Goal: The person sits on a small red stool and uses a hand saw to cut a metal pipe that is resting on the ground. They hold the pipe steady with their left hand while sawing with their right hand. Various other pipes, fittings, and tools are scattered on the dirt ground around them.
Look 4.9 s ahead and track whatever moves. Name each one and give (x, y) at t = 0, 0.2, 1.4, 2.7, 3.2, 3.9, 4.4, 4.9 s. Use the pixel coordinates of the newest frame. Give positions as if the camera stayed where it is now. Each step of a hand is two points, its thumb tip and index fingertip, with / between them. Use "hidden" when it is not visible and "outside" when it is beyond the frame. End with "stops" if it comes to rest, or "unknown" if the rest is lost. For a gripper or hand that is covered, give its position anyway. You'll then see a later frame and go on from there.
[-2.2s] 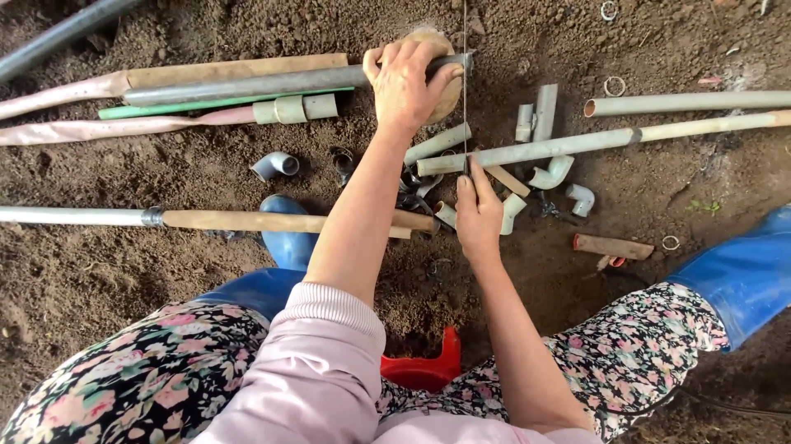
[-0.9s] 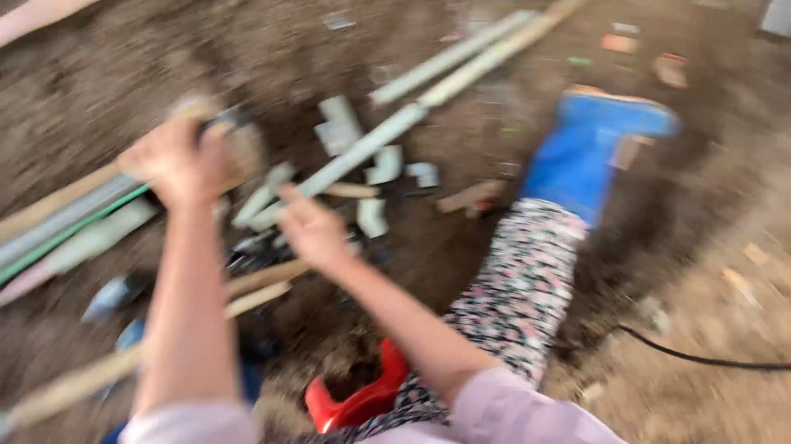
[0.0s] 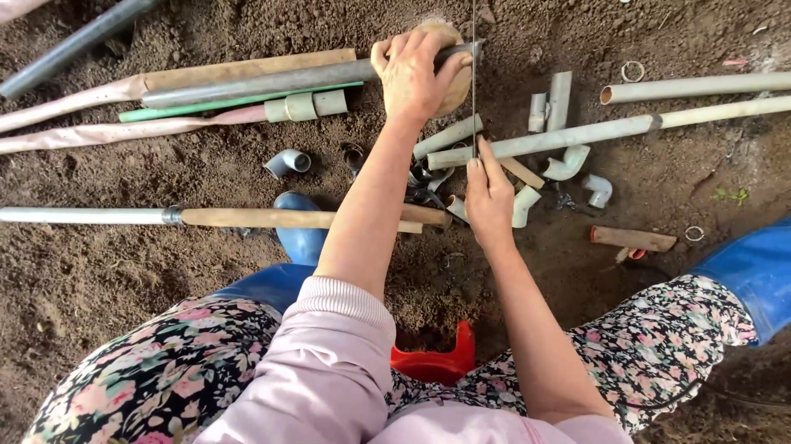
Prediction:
thin hand saw blade: (475, 92) (474, 66) (473, 63) (473, 61) (472, 62) (471, 78) (470, 65) (472, 70)
right hand: (475, 161)/(484, 136) (477, 131)/(485, 108) (474, 128)/(483, 106) (476, 123)/(483, 102) (477, 127)/(484, 105) (471, 147)/(483, 122) (472, 131)/(480, 110) (474, 140)/(483, 116)

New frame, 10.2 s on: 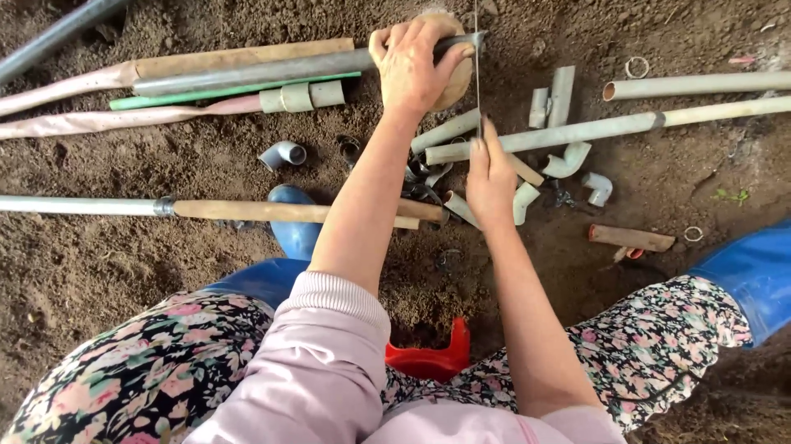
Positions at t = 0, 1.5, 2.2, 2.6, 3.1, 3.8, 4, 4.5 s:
thin hand saw blade: (477, 74) (478, 59) (480, 61) (480, 74) (479, 62) (477, 73) (477, 45) (477, 30)
right hand: (479, 143)/(487, 118) (479, 123)/(486, 100) (479, 124)/(488, 101) (481, 139)/(491, 117) (479, 122)/(488, 101) (475, 158)/(485, 132) (477, 118)/(488, 98) (477, 122)/(486, 97)

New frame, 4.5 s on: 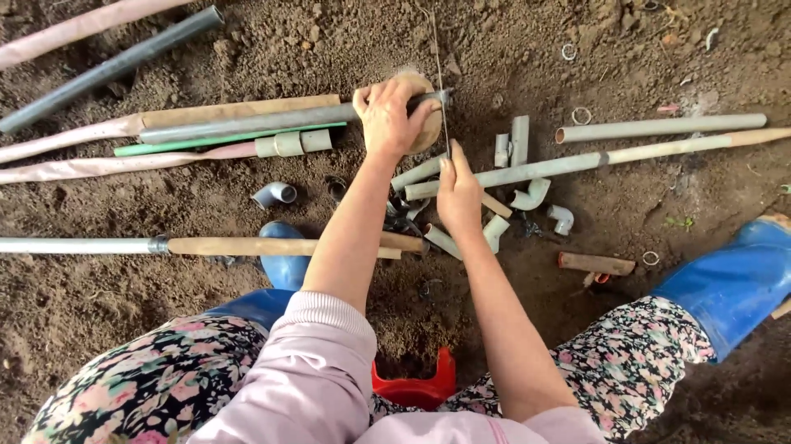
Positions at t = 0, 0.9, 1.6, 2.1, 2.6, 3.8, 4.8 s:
thin hand saw blade: (441, 89) (442, 90) (441, 103) (441, 85) (445, 89) (454, 134) (449, 132)
right hand: (446, 161)/(453, 141) (448, 165)/(455, 144) (448, 173)/(456, 153) (448, 154)/(455, 137) (451, 160)/(457, 141) (460, 200)/(472, 178) (455, 207)/(463, 189)

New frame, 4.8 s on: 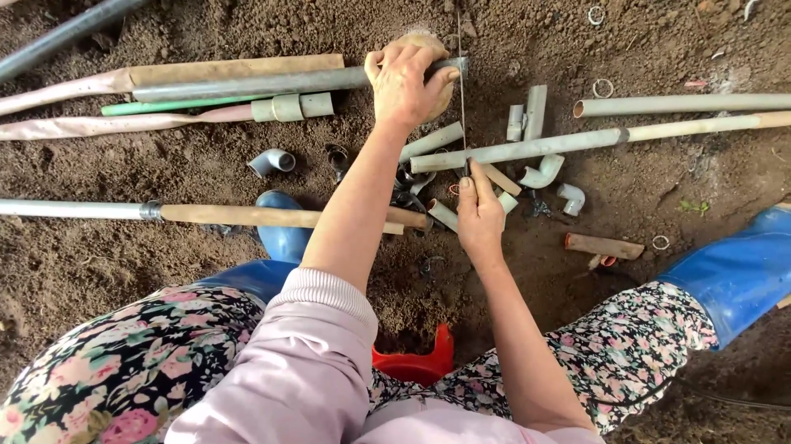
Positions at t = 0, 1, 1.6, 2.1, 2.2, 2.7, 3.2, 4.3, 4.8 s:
thin hand saw blade: (462, 99) (461, 99) (462, 84) (461, 86) (460, 92) (461, 79) (461, 95) (462, 86) (464, 79)
right hand: (465, 181)/(474, 162) (460, 179)/(469, 156) (463, 150)/(470, 129) (462, 150)/(469, 133) (460, 163)/(465, 141) (460, 140)/(466, 121) (461, 170)/(469, 149) (460, 155)/(470, 135) (463, 143)/(471, 127)

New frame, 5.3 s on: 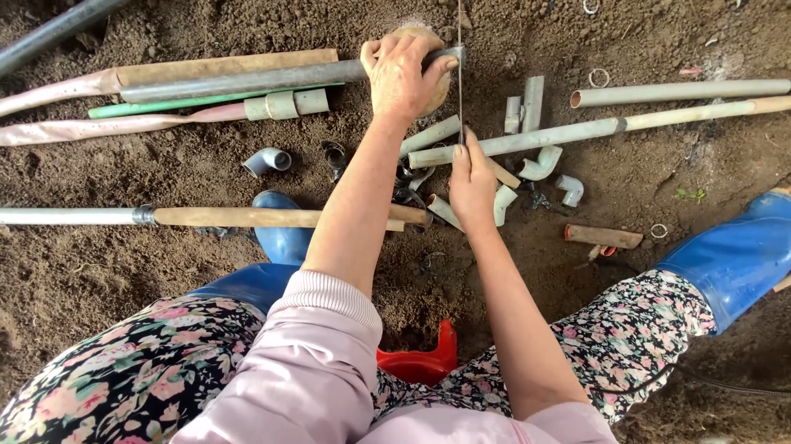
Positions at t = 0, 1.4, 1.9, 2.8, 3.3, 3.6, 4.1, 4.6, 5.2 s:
thin hand saw blade: (461, 76) (461, 98) (462, 90) (460, 80) (461, 85) (461, 80) (461, 73) (461, 98) (461, 95)
right hand: (461, 149)/(468, 127) (462, 176)/(470, 154) (464, 162)/(472, 144) (465, 150)/(470, 127) (465, 157)/(473, 137) (464, 147)/(471, 126) (463, 135)/(469, 114) (462, 176)/(469, 154) (461, 174)/(469, 150)

